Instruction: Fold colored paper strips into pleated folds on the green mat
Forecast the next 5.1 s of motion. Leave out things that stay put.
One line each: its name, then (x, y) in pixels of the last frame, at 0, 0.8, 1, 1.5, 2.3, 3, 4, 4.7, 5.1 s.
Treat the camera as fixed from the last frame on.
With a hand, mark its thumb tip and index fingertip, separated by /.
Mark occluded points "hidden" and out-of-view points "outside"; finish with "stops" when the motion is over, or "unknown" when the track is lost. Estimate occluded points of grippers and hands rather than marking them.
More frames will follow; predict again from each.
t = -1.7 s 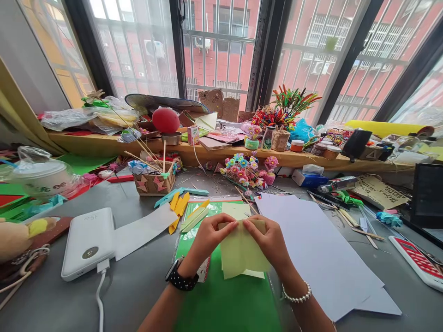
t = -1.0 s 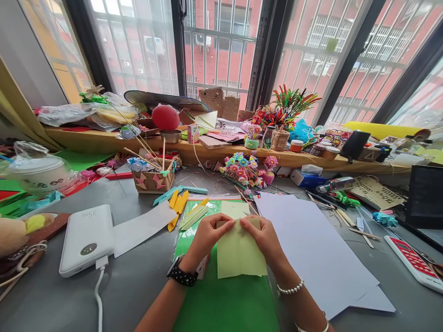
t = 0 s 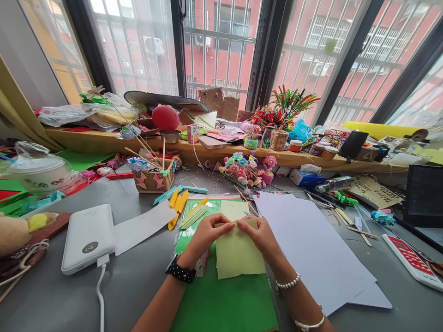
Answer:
pale yellow-green creased paper: (239, 249) (236, 255) (235, 254) (233, 254) (235, 248) (234, 242) (234, 237) stops
left hand: (235, 223)/(232, 229) (234, 227)/(230, 232) (235, 226)/(229, 231) (234, 225)/(230, 230) (234, 225)/(230, 226) (234, 224)/(222, 205) (232, 220)/(219, 205) stops
right hand: (238, 220)/(239, 230) (235, 225)/(235, 233) (236, 222)/(235, 230) (237, 221)/(235, 230) (237, 221)/(236, 226) (240, 219)/(238, 224) (240, 219)/(236, 221) stops

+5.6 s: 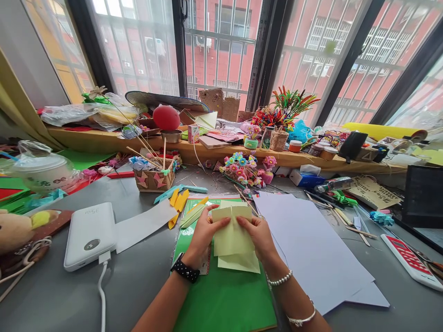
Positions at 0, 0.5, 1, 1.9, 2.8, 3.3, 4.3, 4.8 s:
pale yellow-green creased paper: (233, 231) (234, 230) (233, 229) (232, 226) (233, 223) (234, 224) (234, 221) (231, 216)

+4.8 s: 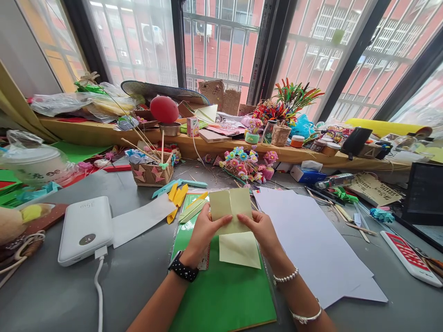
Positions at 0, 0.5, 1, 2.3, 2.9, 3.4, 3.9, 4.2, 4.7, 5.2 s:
pale yellow-green creased paper: (231, 211) (232, 211) (231, 206) (238, 200) (232, 205) (223, 211) (224, 213) (218, 209) (213, 207) (214, 207)
left hand: (234, 215)/(224, 204) (233, 215)/(222, 202) (234, 216)/(224, 203) (234, 221)/(236, 205) (235, 214)/(236, 213) (228, 208)/(233, 205) (232, 214)/(232, 212) (226, 209)/(226, 207) (221, 206)/(220, 202) (221, 206)/(221, 203)
right hand: (239, 215)/(237, 218) (241, 213)/(236, 214) (241, 214)/(237, 217) (245, 209)/(242, 212) (246, 212)/(239, 206) (239, 213)/(234, 209) (240, 215)/(236, 216) (243, 213)/(237, 214) (241, 213)/(236, 215) (238, 215)/(233, 218)

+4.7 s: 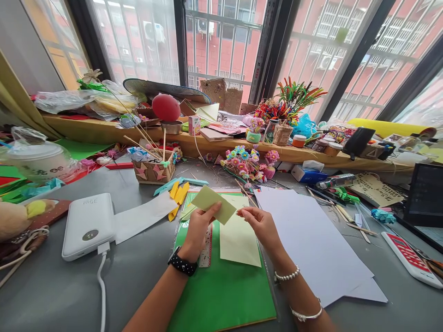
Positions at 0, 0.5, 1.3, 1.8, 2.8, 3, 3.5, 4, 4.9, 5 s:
pale yellow-green creased paper: (214, 205) (215, 205) (234, 211) (233, 211) (235, 225) (241, 219) (250, 223) (246, 227) (238, 240) (238, 239)
left hand: (222, 205)/(222, 200) (222, 204)/(222, 201) (238, 226)/(239, 202) (235, 217)/(235, 200) (236, 210)/(238, 205) (239, 212)/(243, 210) (245, 217)/(249, 211) (242, 214)/(246, 212) (238, 212)/(240, 210) (238, 211)/(240, 209)
right hand: (242, 212)/(237, 214) (239, 214)/(234, 216) (244, 211)/(245, 221) (236, 218)/(235, 221) (248, 211)/(243, 209) (251, 211)/(244, 207) (254, 210)/(248, 208) (252, 209)/(247, 210) (245, 211)/(241, 215) (246, 211)/(241, 214)

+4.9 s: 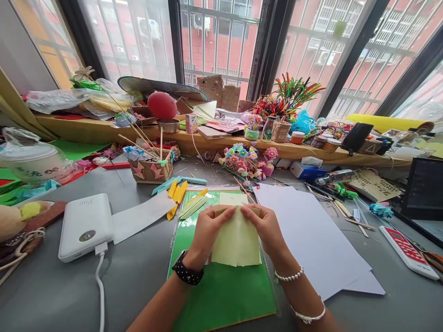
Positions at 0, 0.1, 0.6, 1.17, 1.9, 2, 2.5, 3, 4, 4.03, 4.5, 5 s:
pale yellow-green creased paper: (236, 237) (236, 236) (235, 236) (236, 233) (236, 229) (236, 229) (236, 225) (246, 217) (240, 212) (240, 212) (237, 212) (231, 212)
pale yellow-green paper half: hidden hidden hidden hidden hidden hidden hidden (218, 222) (210, 204) stops
left hand: (236, 210)/(239, 207) (236, 208)/(238, 206) (233, 209)/(235, 209) (234, 210)/(234, 209) (234, 210)/(233, 209) (234, 210)/(233, 209) (233, 209)/(232, 208) (226, 206)/(224, 203) (231, 213)/(230, 215) (231, 213)/(230, 214) (233, 213)/(232, 215) (229, 204)/(235, 214)
right hand: (243, 208)/(240, 213) (244, 208)/(240, 212) (242, 209)/(239, 212) (242, 210)/(239, 211) (241, 210)/(240, 212) (242, 211)/(239, 211) (242, 210)/(239, 210) (247, 207)/(247, 209) (251, 205)/(246, 205) (250, 206)/(246, 205) (249, 211)/(243, 204) (245, 213)/(235, 207)

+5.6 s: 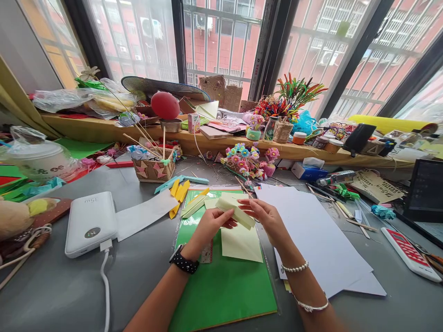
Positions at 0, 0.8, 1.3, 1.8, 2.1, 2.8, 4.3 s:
pale yellow-green creased paper: (236, 213) (242, 226) (243, 226) (243, 230) (242, 230) (246, 232) (240, 222)
left hand: (237, 211)/(237, 219) (241, 218)/(239, 227) (240, 218)/(239, 228) (241, 220)/(241, 229) (238, 213)/(236, 219) (238, 214)/(238, 219) (230, 208)/(230, 211)
right hand: (252, 203)/(241, 203) (241, 211)/(239, 216) (240, 212)/(240, 216) (240, 214)/(241, 218) (239, 214)/(241, 219) (240, 211)/(241, 223) (241, 217)/(240, 224)

